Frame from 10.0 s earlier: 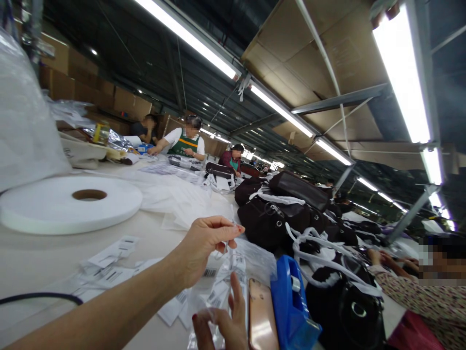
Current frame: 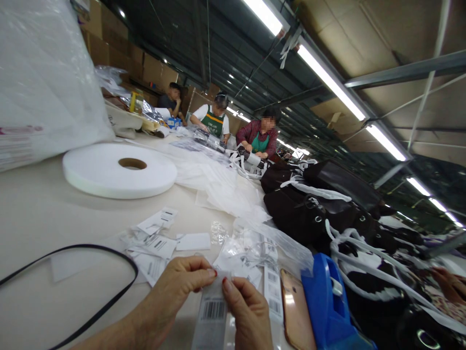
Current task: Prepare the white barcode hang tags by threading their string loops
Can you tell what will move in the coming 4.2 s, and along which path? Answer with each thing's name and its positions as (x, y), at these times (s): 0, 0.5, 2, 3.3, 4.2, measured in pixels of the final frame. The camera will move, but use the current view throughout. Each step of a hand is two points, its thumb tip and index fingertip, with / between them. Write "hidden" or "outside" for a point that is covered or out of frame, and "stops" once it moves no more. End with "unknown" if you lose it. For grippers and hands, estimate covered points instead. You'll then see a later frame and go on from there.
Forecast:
white barcode tag in clear plastic sleeve: (213, 311) (211, 312) (208, 318) (204, 319) (202, 309)
left hand: (217, 274)/(214, 287) (214, 274)/(211, 287) (217, 281)/(209, 286) (224, 289)/(215, 300) (216, 287)/(204, 303)
right hand: (225, 282)/(221, 290) (229, 281)/(222, 286) (224, 285)/(221, 296) (229, 293)/(227, 299) (222, 290)/(221, 297)

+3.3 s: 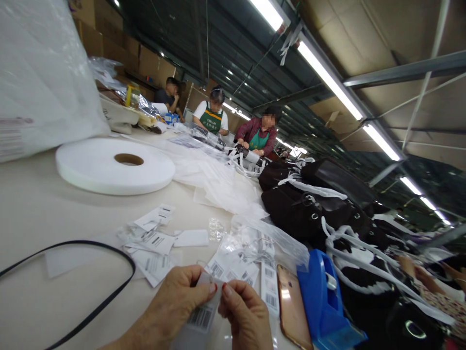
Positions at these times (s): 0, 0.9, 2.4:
white barcode tag in clear plastic sleeve: (202, 313) (200, 304) (218, 326)
left hand: (222, 284)/(214, 295) (214, 282)/(202, 297) unknown
right hand: (227, 288)/(225, 293) (220, 285)/(219, 292) (235, 323)/(233, 330)

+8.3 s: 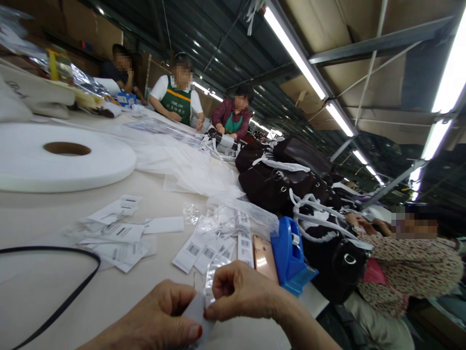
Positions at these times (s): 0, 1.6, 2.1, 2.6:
white barcode tag in clear plastic sleeve: (195, 319) (201, 310) (197, 297) (187, 291)
right hand: (206, 326)/(220, 306) (210, 319)/(204, 296) (193, 304)/(198, 292) (210, 277)/(201, 274)

